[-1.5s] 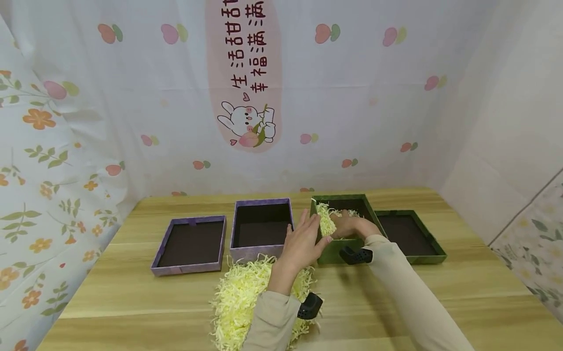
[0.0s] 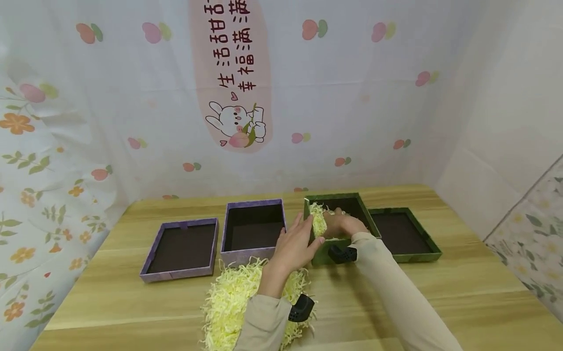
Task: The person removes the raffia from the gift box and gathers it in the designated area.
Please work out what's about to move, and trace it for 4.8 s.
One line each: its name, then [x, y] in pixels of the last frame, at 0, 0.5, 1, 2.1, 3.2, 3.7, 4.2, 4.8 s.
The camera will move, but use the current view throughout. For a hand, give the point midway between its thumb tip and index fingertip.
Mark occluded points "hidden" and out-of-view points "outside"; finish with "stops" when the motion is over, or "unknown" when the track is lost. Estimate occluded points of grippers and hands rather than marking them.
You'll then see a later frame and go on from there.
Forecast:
bunch of yellow raffia: [320, 218] [320, 220] [320, 219] [328, 216] [339, 205] [353, 202] [359, 213] [377, 238]
right hand: [326, 223] [325, 222] [325, 219] [332, 206] [345, 188] [361, 182] [366, 187] [394, 216]

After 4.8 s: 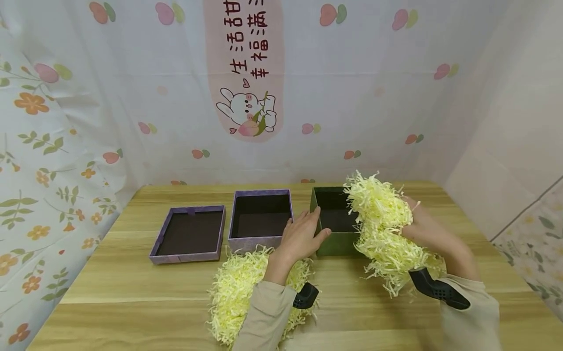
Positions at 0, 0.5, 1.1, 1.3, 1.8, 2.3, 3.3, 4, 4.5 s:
bunch of yellow raffia: [386, 234] [396, 244] [399, 254] [389, 257] [366, 279] [351, 285] [361, 291] stops
right hand: [405, 212] [419, 221] [420, 237] [406, 242] [372, 260] [346, 275] [379, 233] [376, 245] [387, 251]

